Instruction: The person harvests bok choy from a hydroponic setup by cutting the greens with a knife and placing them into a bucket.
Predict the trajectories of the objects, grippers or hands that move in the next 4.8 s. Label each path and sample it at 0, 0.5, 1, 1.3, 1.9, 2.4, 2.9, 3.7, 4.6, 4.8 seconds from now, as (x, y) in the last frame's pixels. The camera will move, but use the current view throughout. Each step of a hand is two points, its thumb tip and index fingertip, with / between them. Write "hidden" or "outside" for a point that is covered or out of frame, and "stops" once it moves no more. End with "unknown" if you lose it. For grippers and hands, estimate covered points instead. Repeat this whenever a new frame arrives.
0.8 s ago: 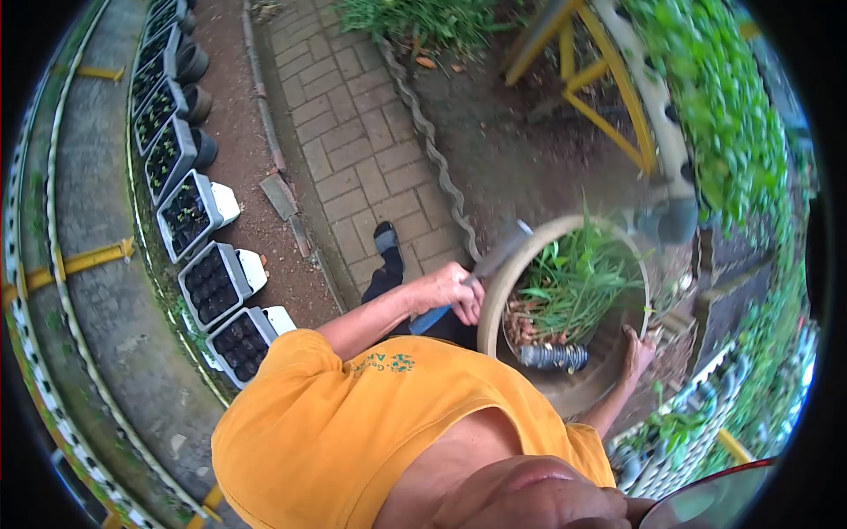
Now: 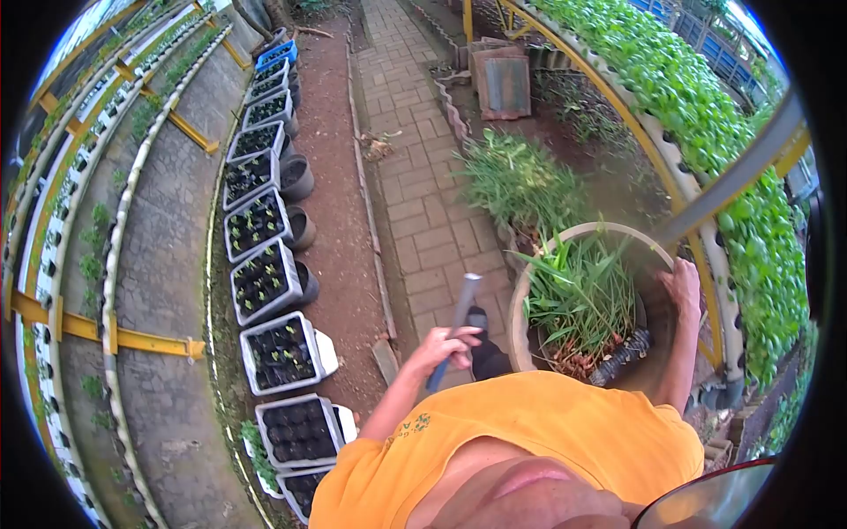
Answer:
large beige bucket with green plants: (598, 315) (493, 152) (433, 67) (423, 35) (400, 7) outside outside outside outside outside
knife with blue handle: (454, 331) (335, 275) (333, 120) (332, 111) hidden hidden (314, 47) hidden outside outside
left hand: (463, 347)/(476, 332) (346, 274)/(349, 276) (337, 121)/(340, 121) (335, 110)/(335, 113) (334, 69)/(333, 70) (330, 49)/(329, 50) (316, 46)/(316, 48) (332, 22)/(332, 22) outside outside
right hand: (660, 276)/(674, 271) (532, 105)/(544, 99) (469, 32)/(479, 30) (451, 11)/(459, 9) outside outside outside outside outside outside

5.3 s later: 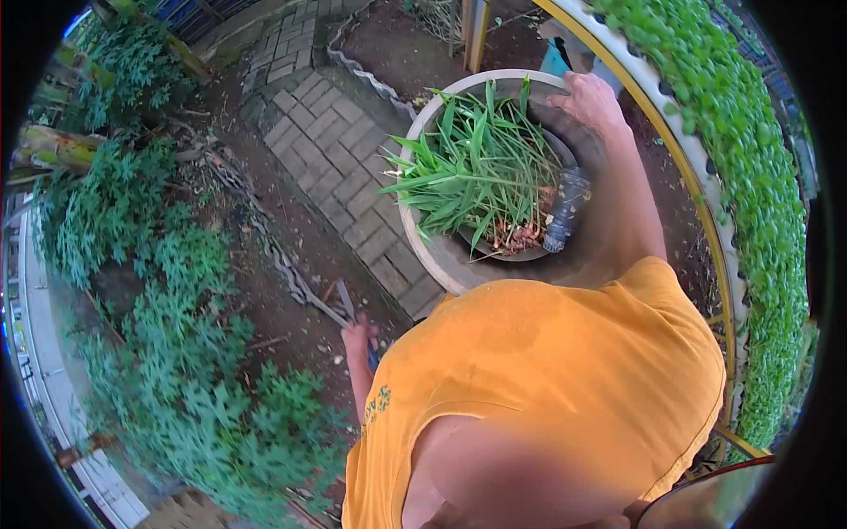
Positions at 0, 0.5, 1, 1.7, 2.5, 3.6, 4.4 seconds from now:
large beige bucket with green plants: (506, 183) (371, 41) (300, 2) outside outside (166, 5) (135, 35)
knife with blue handle: (357, 324) (291, 55) (204, 19) outside outside (161, 16) (132, 42)
left hand: (366, 319)/(367, 317) (289, 59)/(287, 57) (211, 9)/(222, 4) outside outside (158, 18)/(161, 17) (129, 45)/(132, 44)
right hand: (555, 99)/(572, 90) outside outside outside outside outside (131, 31)/(132, 30)

